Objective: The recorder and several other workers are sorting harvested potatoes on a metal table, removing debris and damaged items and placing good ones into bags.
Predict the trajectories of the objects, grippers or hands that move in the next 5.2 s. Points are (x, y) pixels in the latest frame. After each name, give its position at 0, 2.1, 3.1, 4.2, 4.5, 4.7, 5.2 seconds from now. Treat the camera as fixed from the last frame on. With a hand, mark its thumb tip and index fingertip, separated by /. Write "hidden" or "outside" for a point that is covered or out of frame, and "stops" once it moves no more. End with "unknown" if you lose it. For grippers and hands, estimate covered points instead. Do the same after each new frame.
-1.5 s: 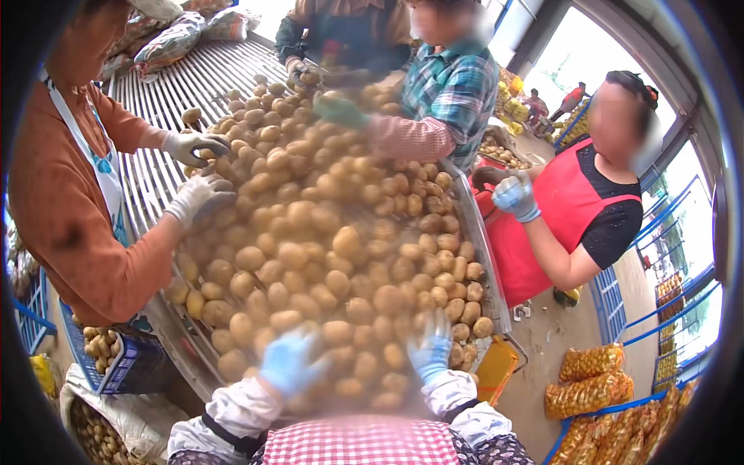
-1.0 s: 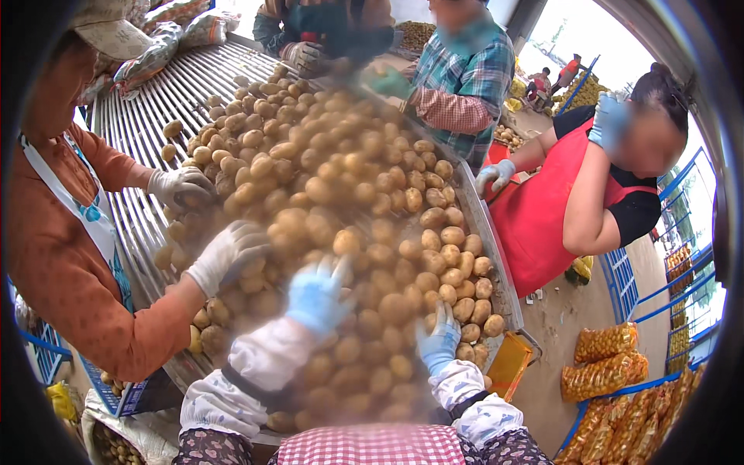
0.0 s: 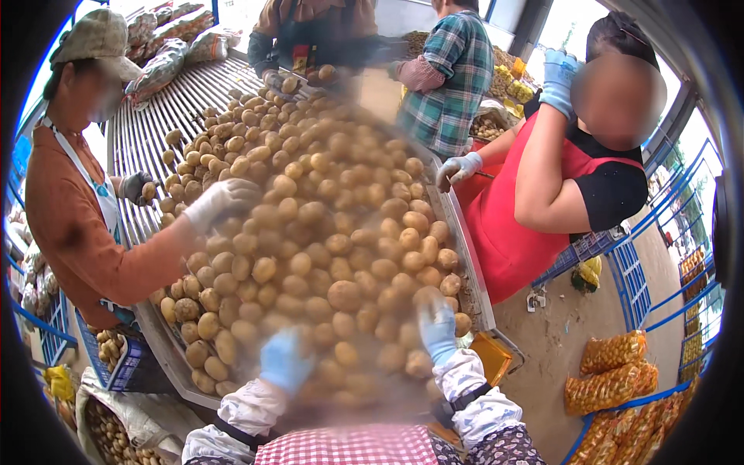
handful of yellow potatoes: hidden (295, 337) (209, 392) hidden hidden hidden hidden
left hand: (316, 353)/(307, 334) (255, 326)/(305, 311) (190, 394)/(196, 375) (220, 363)/(212, 348) (322, 403)/(323, 361) (340, 383)/(346, 346) (333, 368)/(329, 335)
right hand: (415, 308)/(423, 292) (390, 254)/(402, 227) (377, 334)/(375, 296) (408, 369)/(413, 352) (424, 385)/(424, 385) (412, 390)/(429, 369) (429, 375)/(432, 371)

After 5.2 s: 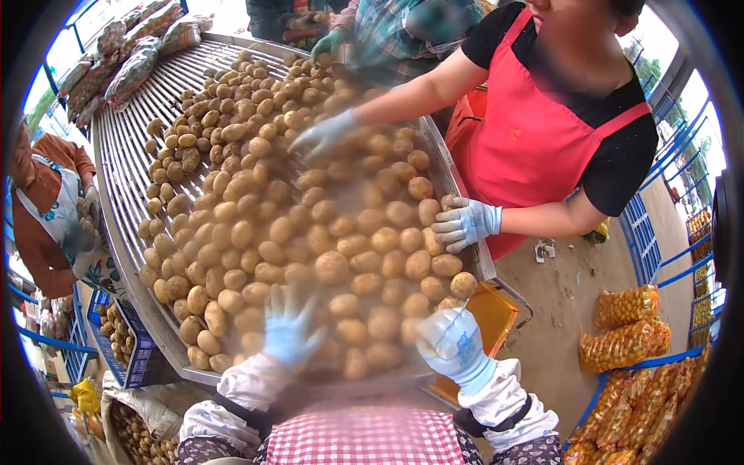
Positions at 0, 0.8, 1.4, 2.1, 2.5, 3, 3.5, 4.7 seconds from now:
left hand: (323, 333)/(315, 298) (373, 271)/(376, 246) (390, 221)/(388, 202) (378, 322)/(362, 264) (274, 312)/(299, 305) (292, 357)/(278, 329) (253, 306)/(236, 274) (228, 340)/(253, 331)
right hand: (419, 334)/(421, 329) (491, 455)/(487, 438) (523, 433)/(539, 395) (422, 381)/(436, 377) (394, 351)/(394, 328) (401, 304)/(407, 285) (397, 351)/(396, 324) (332, 314)/(327, 298)

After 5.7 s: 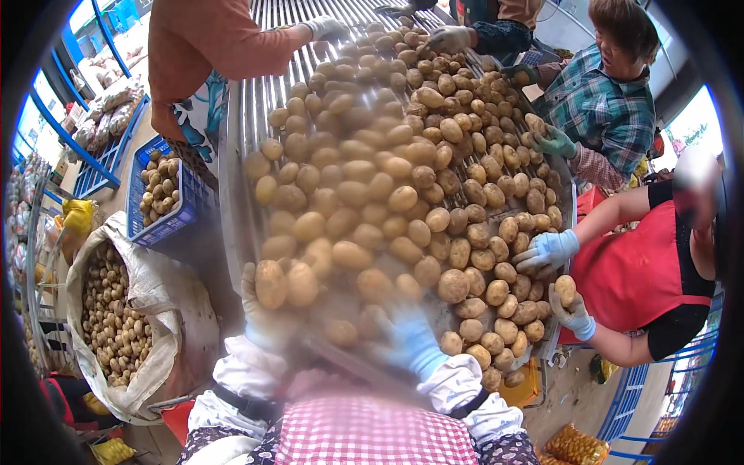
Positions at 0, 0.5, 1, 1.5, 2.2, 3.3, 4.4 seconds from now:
handful of oval potatoes: (285, 285) (286, 288) (271, 279) (276, 282) (332, 298) (315, 269) (337, 271)
oval yellow potato: (374, 286) (382, 285) (389, 296) (394, 302) (410, 297) hidden hidden
left hand: (244, 265)/(282, 258) (243, 271)/(288, 263) (234, 259)/(277, 257) (239, 260)/(283, 260) (302, 266)/(347, 273) (294, 275)/(287, 232) (320, 255)/(348, 258)
right hand: (373, 346)/(375, 311) (375, 295)/(384, 269) (410, 304)/(403, 276) (395, 316)/(392, 286) (414, 304)/(427, 284) (421, 310)/(449, 281) (376, 298)/(377, 280)

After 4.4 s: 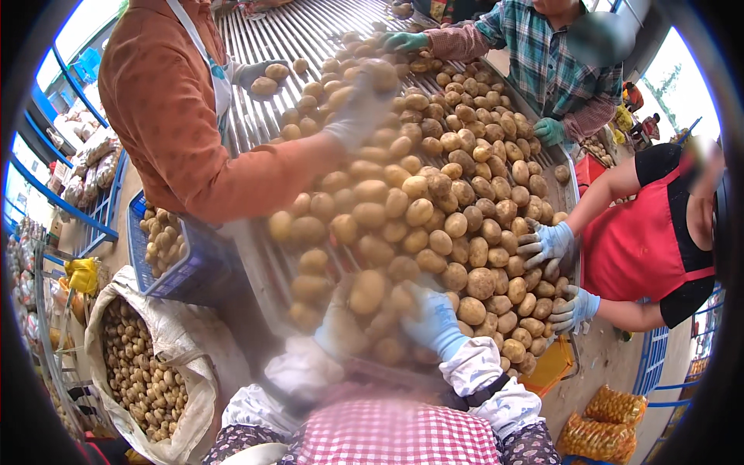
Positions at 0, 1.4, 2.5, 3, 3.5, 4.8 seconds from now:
handful of oval potatoes: (370, 293) (332, 309) (227, 316) hidden hidden hidden
left hand: (351, 282)/(376, 278) (328, 285)/(357, 278) (200, 308)/(216, 296) (197, 258)/(194, 250) (331, 296)/(316, 255) (440, 347)/(438, 300)
right hand: (408, 309)/(405, 291) (479, 293)/(445, 295) (450, 322)/(465, 296) (445, 322)/(461, 294) (445, 324)/(462, 298) (478, 369)/(494, 340)

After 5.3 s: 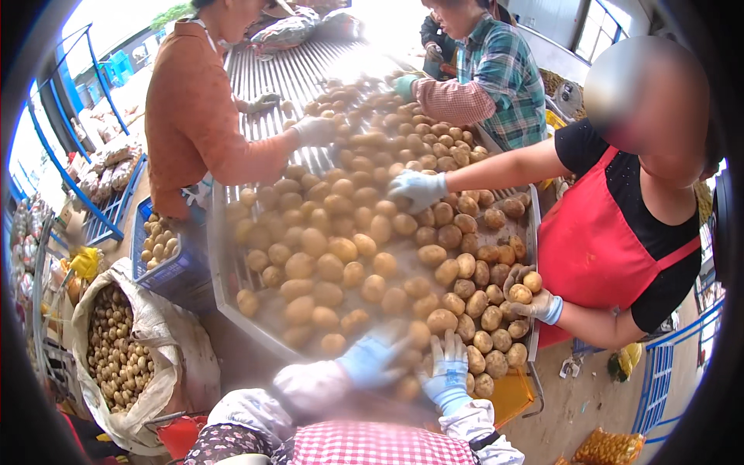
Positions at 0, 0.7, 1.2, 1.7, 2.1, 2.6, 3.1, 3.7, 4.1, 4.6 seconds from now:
handful of brown potatoes: hidden hidden hidden (316, 254) (324, 271) (301, 293) (271, 310) (332, 324) (290, 292) (297, 285)
left hand: (395, 365)/(404, 328) (352, 311)/(337, 274) (320, 274)/(324, 252) (320, 272)/(320, 247) (328, 286)/(328, 256) (285, 272)/(309, 272) (256, 283)/(282, 288) (338, 299)/(352, 298) (286, 269)/(308, 271) (286, 260)/(307, 268)
right hand: (421, 367)/(435, 341) (415, 371)/(432, 339) (422, 362)/(436, 337) (421, 361)/(434, 337) (422, 361)/(434, 336) (423, 360)/(435, 336) (412, 362)/(424, 340) (335, 311)/(337, 291) (390, 338)/(395, 311) (387, 283)/(401, 254)

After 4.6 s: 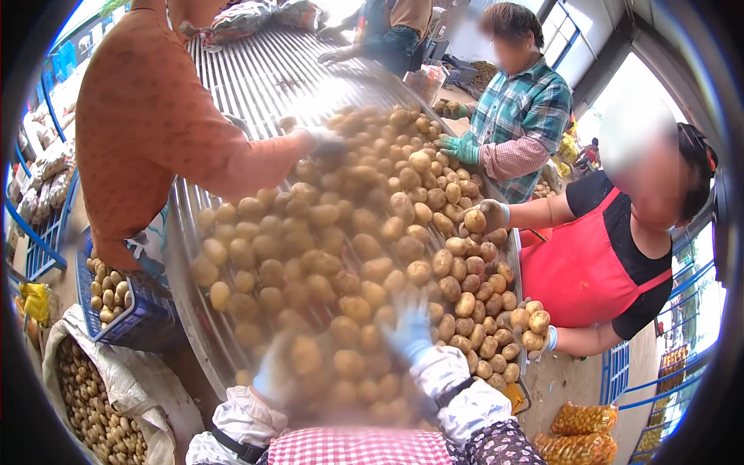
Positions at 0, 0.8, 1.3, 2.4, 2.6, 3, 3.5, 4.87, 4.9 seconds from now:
handful of brown potatoes: (305, 355) (298, 352) (327, 344) (312, 355) (312, 366) (174, 362) hidden hidden hidden
left hand: (285, 328)/(310, 332) (285, 328)/(306, 325) (313, 315)/(342, 319) (297, 330)/(330, 331) (297, 338)/(317, 345) (154, 355)/(168, 342) (102, 299)/(105, 287) (413, 339)/(416, 308) (411, 332)/(409, 301)
right hand: (384, 324)/(396, 293) (415, 297)/(425, 276) (385, 302)/(392, 280) (328, 369)/(325, 358) (317, 398)/(311, 392) (443, 335)/(435, 338) (424, 383)/(440, 357) (453, 402)/(465, 386) (448, 399)/(460, 382)

